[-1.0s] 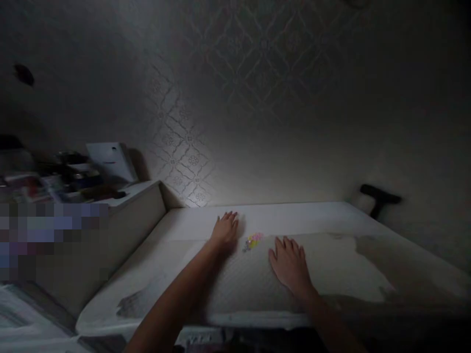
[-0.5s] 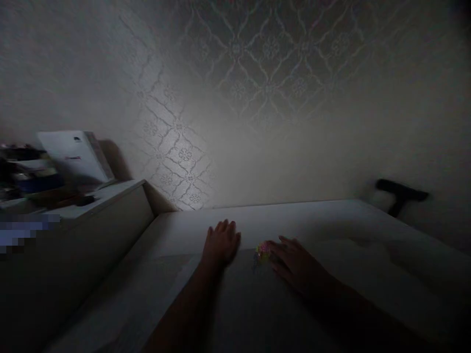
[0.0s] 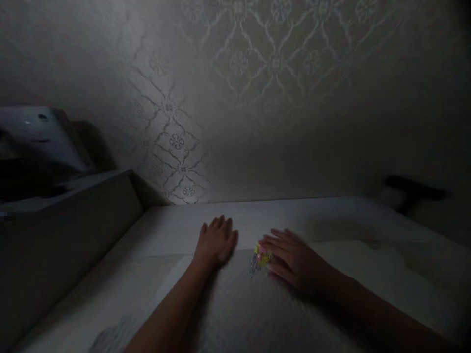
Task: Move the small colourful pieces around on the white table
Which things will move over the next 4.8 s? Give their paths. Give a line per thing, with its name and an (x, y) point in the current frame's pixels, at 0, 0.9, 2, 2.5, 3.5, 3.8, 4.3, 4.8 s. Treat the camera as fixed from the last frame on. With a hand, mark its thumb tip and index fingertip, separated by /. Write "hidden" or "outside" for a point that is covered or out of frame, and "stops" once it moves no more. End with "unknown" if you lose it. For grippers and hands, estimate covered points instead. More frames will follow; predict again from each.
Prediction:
pink paper clips: (264, 248) hidden (327, 217) stops

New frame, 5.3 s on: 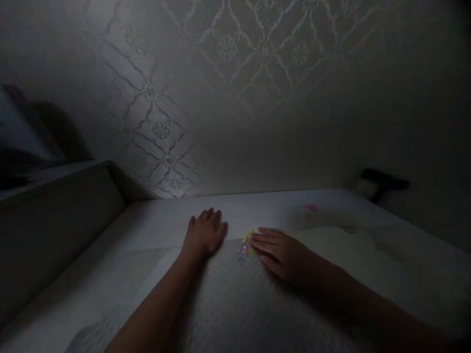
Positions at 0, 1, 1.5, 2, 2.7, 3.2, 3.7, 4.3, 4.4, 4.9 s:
yellow paper clips: (250, 251) (250, 251) (250, 251) (250, 251) (251, 252) hidden hidden (307, 217) stops
silver paper clips: (241, 257) (241, 257) (241, 257) (241, 257) (241, 257) (241, 257) (241, 257) (243, 256) (244, 256) (259, 248)

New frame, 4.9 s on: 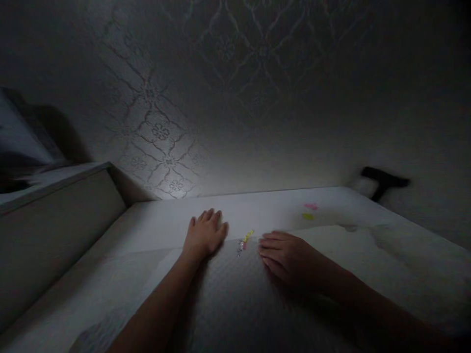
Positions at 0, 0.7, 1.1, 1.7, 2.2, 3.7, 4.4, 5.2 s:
silver paper clips: (260, 248) hidden hidden (321, 215) stops
small silver clips: (241, 246) (241, 246) (241, 246) (241, 246) (242, 254) (321, 218) (323, 217) hidden
pink push pins: (244, 244) (244, 244) (244, 244) (244, 244) (246, 252) (248, 252) (248, 252) (317, 218)
right hand: (264, 260)/(260, 264) (322, 223)/(317, 225) (318, 221)/(307, 217) (249, 277)/(237, 253) (251, 282)/(240, 267) (319, 226)/(315, 223) (256, 270)/(242, 266) (318, 217)/(312, 216)

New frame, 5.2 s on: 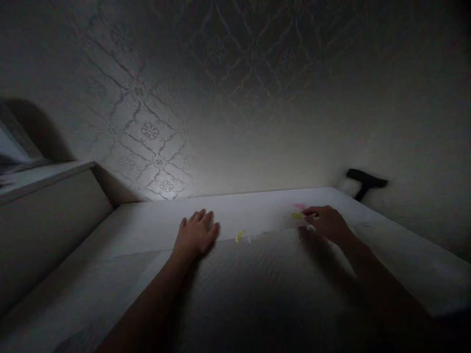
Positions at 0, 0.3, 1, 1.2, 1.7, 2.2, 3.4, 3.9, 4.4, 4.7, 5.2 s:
yellow push pins: (241, 233) (241, 233) (240, 234) (241, 234) (283, 230) (300, 225) stops
yellow push pin: (238, 239) (238, 239) (238, 239) (238, 239) (238, 239) (238, 239) (263, 233) (283, 228) (302, 223) stops
right hand: (306, 216)/(301, 216) (307, 220)/(301, 218) (244, 253)/(235, 238) (243, 254)/(235, 239) (284, 230)/(283, 238) (304, 225)/(300, 229) (264, 240)/(259, 239) unknown

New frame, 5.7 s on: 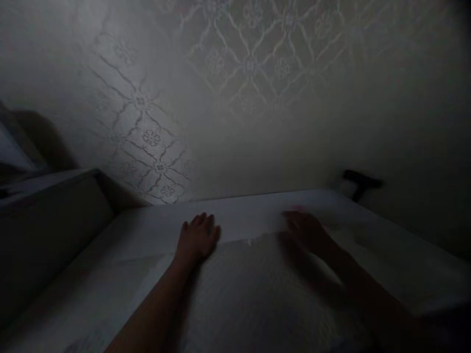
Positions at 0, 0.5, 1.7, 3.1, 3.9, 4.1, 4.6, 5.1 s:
left hand: (216, 227)/(213, 218) (216, 226)/(213, 219) (226, 241)/(216, 230) stops

